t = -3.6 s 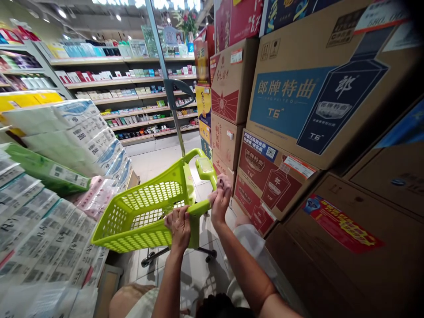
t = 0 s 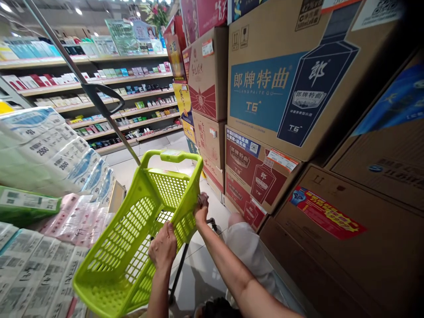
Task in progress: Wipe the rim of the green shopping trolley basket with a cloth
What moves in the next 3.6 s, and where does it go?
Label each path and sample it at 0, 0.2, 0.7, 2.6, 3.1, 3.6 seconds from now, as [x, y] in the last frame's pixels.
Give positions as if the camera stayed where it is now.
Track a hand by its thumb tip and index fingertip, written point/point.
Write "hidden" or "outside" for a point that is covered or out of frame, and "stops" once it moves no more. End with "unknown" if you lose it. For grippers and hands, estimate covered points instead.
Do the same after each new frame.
small pinkish cloth: [200, 201] [193, 196] [181, 217] hidden hidden hidden
left hand: [169, 226]/[169, 225] [167, 226]/[168, 226] [167, 228]/[168, 226] [157, 234]/[163, 239] [158, 231]/[164, 237] [154, 234]/[160, 234]
right hand: [201, 201]/[202, 194] [191, 205]/[196, 193] [183, 215]/[180, 210] unknown

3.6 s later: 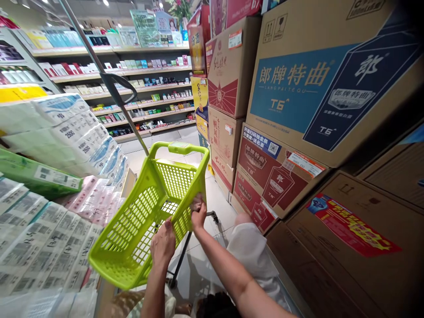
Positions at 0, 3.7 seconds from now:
green shopping trolley: [152, 216] [166, 208]
left hand: [164, 222]/[169, 222] [181, 232]/[187, 234]

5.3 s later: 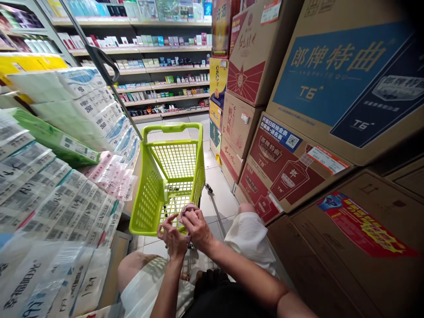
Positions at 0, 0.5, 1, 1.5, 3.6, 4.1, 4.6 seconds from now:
green shopping trolley: [170, 184] [170, 180] [170, 180] [169, 179] [156, 178] [158, 176] [158, 172]
small pinkish cloth: [188, 212] [201, 195] [197, 194] [194, 193] [198, 205] [200, 202] [204, 192]
left hand: [171, 229]/[177, 217] [179, 216]/[189, 215] [176, 217]/[187, 214] [175, 216]/[183, 206] [177, 209]/[179, 213] [180, 209]/[181, 213] [188, 203]/[188, 208]
right hand: [185, 216]/[180, 210] [207, 194]/[197, 194] unknown

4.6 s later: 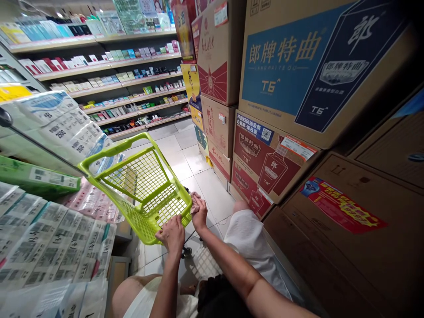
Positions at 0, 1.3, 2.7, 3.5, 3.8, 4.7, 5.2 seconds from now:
green shopping trolley: [142, 191] [141, 188] [143, 191] [142, 188] [141, 190] [136, 207] [135, 212]
small pinkish cloth: [195, 201] [190, 200] [203, 187] [200, 191] [204, 202] [206, 185] [209, 199]
left hand: [178, 216]/[180, 221] [163, 229]/[168, 212] [178, 223]/[183, 210] [182, 217]/[183, 213] [188, 213]/[187, 213] [173, 210]/[169, 216] [177, 207]/[172, 212]
right hand: [194, 205]/[192, 197] [187, 210]/[180, 203] [202, 193]/[203, 184] [202, 201]/[200, 185] [204, 206]/[202, 195] [208, 190]/[202, 180] [209, 203]/[209, 190]

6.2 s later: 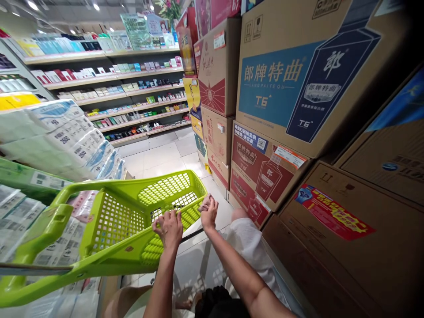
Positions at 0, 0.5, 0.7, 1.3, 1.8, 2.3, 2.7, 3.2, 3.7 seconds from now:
green shopping trolley: [130, 224] [129, 227] [129, 225] [129, 225] [129, 222] [121, 224] [123, 227] [119, 232] [122, 226]
small pinkish cloth: [205, 203] [196, 208] [195, 203] [190, 214] [188, 209] [156, 234] [145, 239] [161, 226] [141, 237]
left hand: [177, 214]/[176, 215] [169, 220]/[172, 215] [164, 221]/[166, 221] [153, 237]/[162, 222] [138, 239]/[144, 229] [94, 261]/[84, 258] [82, 275]/[70, 269] [76, 286]/[65, 278] [99, 266]/[108, 252]
right hand: [206, 212]/[208, 198] [198, 211]/[190, 199] [198, 206]/[191, 196] [191, 210]/[183, 205] [186, 211]/[180, 204] [159, 226]/[153, 222] [138, 241]/[132, 239] [158, 226]/[151, 220] [143, 250]/[137, 241]

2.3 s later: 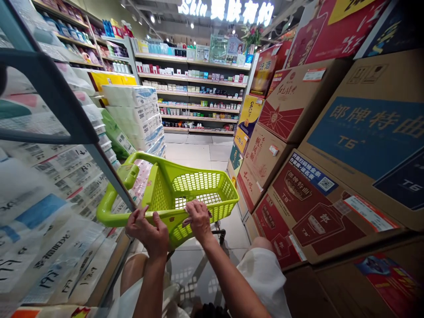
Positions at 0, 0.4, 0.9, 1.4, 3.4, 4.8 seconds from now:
green shopping trolley: [178, 194] [179, 197] [176, 200] [180, 196] [180, 193] [191, 189]
small pinkish cloth: [191, 216] [184, 216] [197, 211] [181, 212] hidden [218, 201]
left hand: [155, 213]/[149, 207] [146, 218]/[140, 210] [142, 224]/[135, 215] [160, 219]/[165, 211] [197, 200]/[196, 200] [188, 213]/[175, 208]
right hand: [195, 210]/[192, 205] [179, 214]/[175, 210] [195, 210]/[191, 202] [179, 224]/[179, 214] unknown

